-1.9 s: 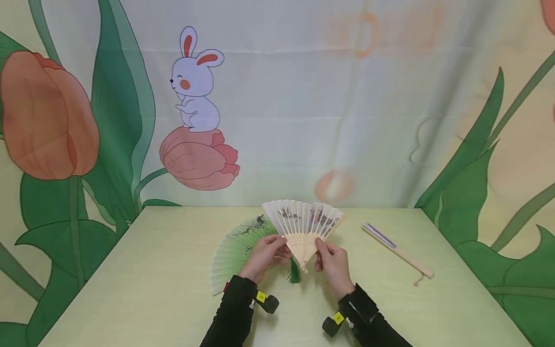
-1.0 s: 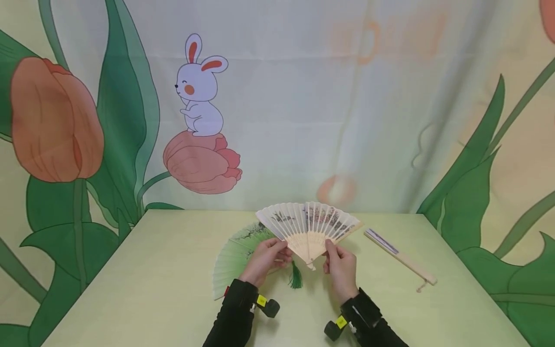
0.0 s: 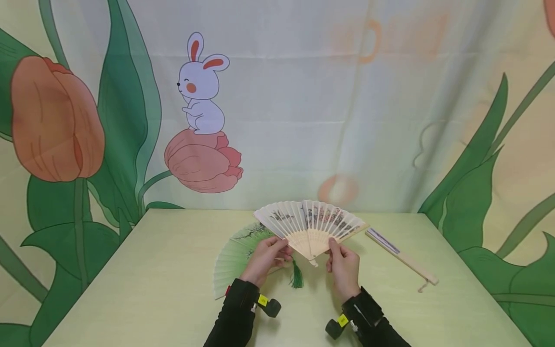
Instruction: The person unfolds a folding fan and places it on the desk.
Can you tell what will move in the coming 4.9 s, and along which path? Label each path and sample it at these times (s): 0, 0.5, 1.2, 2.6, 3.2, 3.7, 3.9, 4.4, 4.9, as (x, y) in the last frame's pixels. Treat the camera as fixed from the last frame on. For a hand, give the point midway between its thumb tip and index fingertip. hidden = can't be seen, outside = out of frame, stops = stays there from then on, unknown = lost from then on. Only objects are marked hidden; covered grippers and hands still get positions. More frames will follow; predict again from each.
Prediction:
white folding fan with dark floral print: (310, 226) (311, 225) (312, 223) (313, 216) (318, 215) (333, 215) (343, 218) (344, 238) (345, 252)
left hand: (288, 241) (288, 240) (289, 239) (285, 237) (286, 238) (293, 238) (288, 237) (291, 273) (306, 301)
right hand: (326, 243) (326, 243) (329, 242) (338, 233) (342, 233) (356, 234) (364, 234) (369, 242) (369, 243)

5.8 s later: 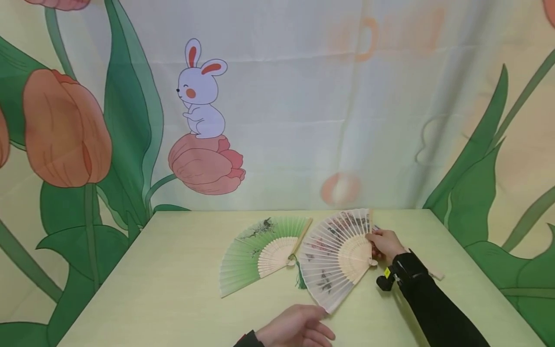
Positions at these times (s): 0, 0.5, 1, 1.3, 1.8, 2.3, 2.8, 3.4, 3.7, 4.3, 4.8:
white folding fan with dark floral print: (340, 255) (343, 257) (329, 262) stops
white folding fan with red blossoms: (428, 269) (428, 269) (428, 269) (428, 269) (428, 269) (405, 251) (400, 249) (373, 227) hidden (301, 264) (297, 260)
left hand: (326, 314) (335, 320) (338, 321) (354, 315) (404, 294) (419, 267) (415, 268) (401, 250) (394, 249) (348, 241) (320, 239)
right hand: (363, 234) (362, 236) (373, 232) (388, 230) (406, 242) (413, 257) (410, 258) (408, 248) (395, 249) (351, 250) (321, 241)

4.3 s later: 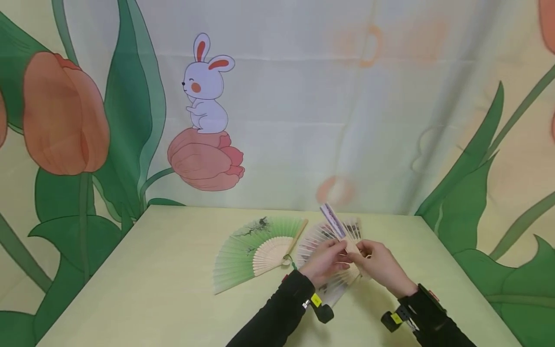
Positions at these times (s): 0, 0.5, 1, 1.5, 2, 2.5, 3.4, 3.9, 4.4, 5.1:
white folding fan with red blossoms: (345, 238) (320, 245) (309, 238) (306, 234) (304, 231) (305, 229) (301, 221) (300, 218) (298, 216) (297, 214)
left hand: (344, 242) (317, 239) (305, 233) (302, 235) (301, 234) (299, 233) (297, 232) (294, 230) (290, 228) (286, 227)
right hand: (346, 251) (318, 241) (308, 233) (305, 236) (305, 235) (305, 234) (309, 232) (310, 229) stops

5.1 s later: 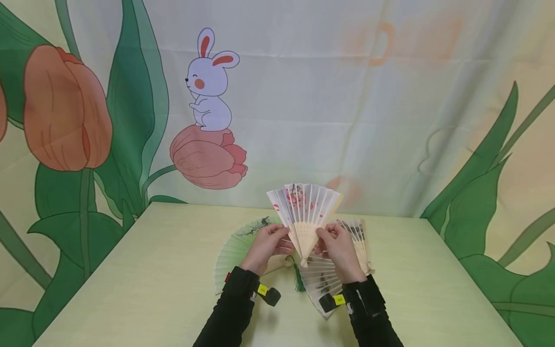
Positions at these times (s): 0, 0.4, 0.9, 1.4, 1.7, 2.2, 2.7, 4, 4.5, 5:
white folding fan with red blossoms: (304, 219) (305, 217) (306, 216) (306, 214) (306, 213) (306, 210) (305, 209) (304, 204) stops
left hand: (289, 228) (288, 226) (285, 225) (283, 224) (282, 223) (278, 221) (276, 219) stops
right hand: (317, 229) (319, 228) (319, 225) (321, 224) (323, 224) (326, 223) (328, 224) (330, 222) stops

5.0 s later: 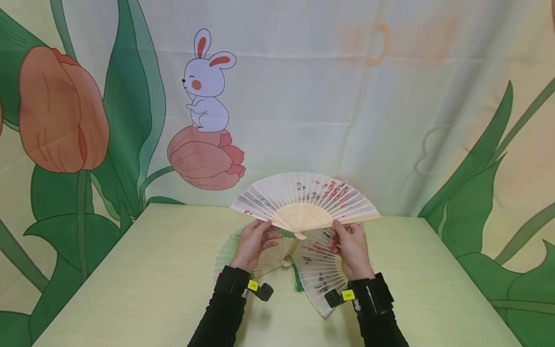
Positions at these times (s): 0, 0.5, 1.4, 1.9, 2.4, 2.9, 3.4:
white folding fan with red blossoms: (304, 201) (305, 201) (273, 206) (230, 217) (194, 231) (166, 248) (162, 253)
left hand: (272, 219) (273, 219) (243, 227) (206, 234) (177, 251) (155, 267) (149, 275)
right hand: (332, 221) (335, 219) (303, 219) (265, 220) (235, 225) (212, 231) (206, 237)

